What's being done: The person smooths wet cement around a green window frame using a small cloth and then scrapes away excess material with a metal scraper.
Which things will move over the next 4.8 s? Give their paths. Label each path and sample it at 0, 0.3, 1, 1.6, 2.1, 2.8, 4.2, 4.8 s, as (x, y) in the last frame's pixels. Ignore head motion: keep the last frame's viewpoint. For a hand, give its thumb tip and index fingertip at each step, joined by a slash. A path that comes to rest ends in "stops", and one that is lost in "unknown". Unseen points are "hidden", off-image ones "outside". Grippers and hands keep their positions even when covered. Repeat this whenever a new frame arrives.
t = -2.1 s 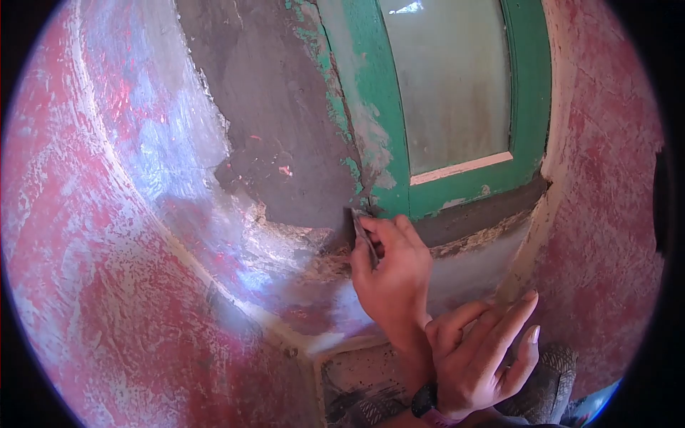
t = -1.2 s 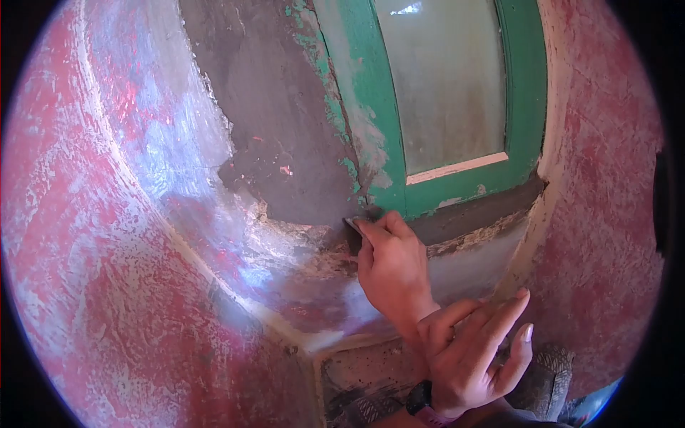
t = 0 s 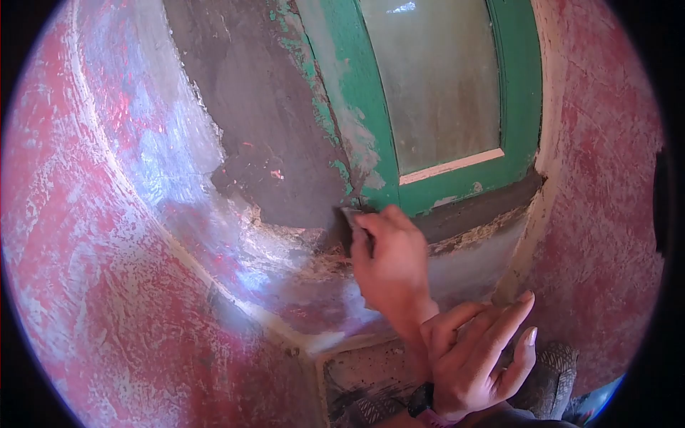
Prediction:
small flat cement-stained cloth: (355, 223) (357, 240) (363, 235) (363, 238) (355, 233) (376, 250) (380, 238) (365, 238)
right hand: (358, 233)/(357, 221) (370, 250)/(364, 236) (361, 247)/(362, 228) (367, 245)/(362, 231) (358, 242)/(356, 231) (380, 261)/(373, 252) (391, 251)/(379, 238) (377, 257)/(366, 245)

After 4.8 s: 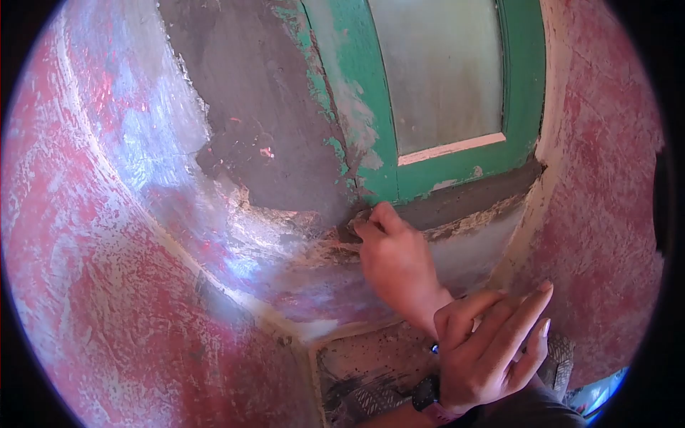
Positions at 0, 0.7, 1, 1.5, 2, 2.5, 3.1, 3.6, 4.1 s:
small flat cement-stained cloth: (361, 223) (373, 222) (388, 229) (367, 218) (359, 224) (388, 226) (378, 220) (384, 217) (473, 242)
left hand: (541, 315)/(544, 273) (536, 319)/(541, 276) (542, 324)/(549, 283) (548, 324)/(556, 279) (550, 320)/(557, 277) (543, 327)/(545, 275) (540, 326)/(537, 275) (526, 310)/(524, 265) (478, 274)/(429, 226)
right hand: (374, 243)/(361, 229) (389, 244)/(367, 227) (398, 248)/(381, 232) (384, 245)/(363, 226) (372, 251)/(353, 236) (399, 249)/(381, 234) (395, 246)/(372, 228) (404, 240)/(377, 230) (479, 242)/(472, 222)

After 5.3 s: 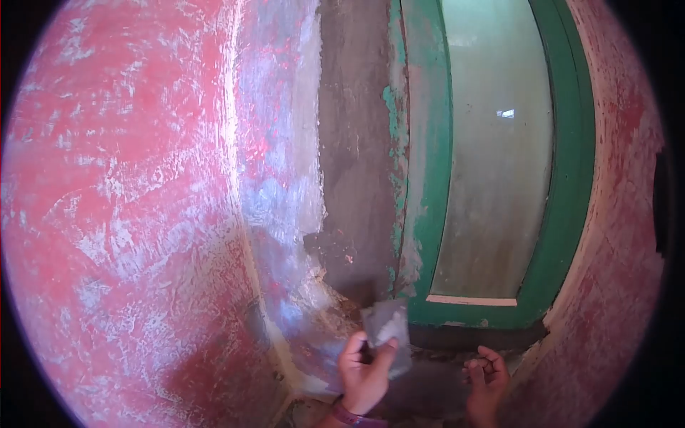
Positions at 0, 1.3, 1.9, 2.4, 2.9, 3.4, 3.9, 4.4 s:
small flat cement-stained cloth: (386, 335) (358, 140) (370, 206) (375, 206) (373, 202) (361, 254) (357, 274) (367, 314)
left hand: (393, 344)/(386, 333) (355, 172)/(364, 141) (366, 220)/(384, 194) (370, 219)/(391, 197) (368, 224)/(386, 201) (352, 277)/(371, 259) (342, 300)/(354, 280) (352, 337)/(364, 320)
right hand: (472, 362)/(476, 350) (456, 366)/(451, 362) (458, 364)/(453, 364) (457, 362)/(455, 359) (459, 360)/(454, 358) (458, 366)/(458, 367) stops

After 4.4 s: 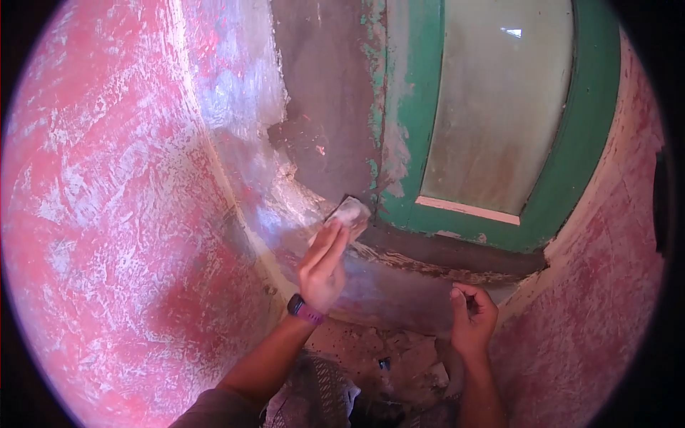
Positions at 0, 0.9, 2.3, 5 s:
small flat cement-stained cloth: (348, 218) (412, 294) (392, 238) hidden
left hand: (332, 246)/(345, 226) (399, 296)/(405, 284) (356, 306)/(326, 276) (248, 381)/(251, 342)
right hand: (453, 292)/(455, 289) (417, 301)/(421, 289) (389, 258)/(391, 234) unknown

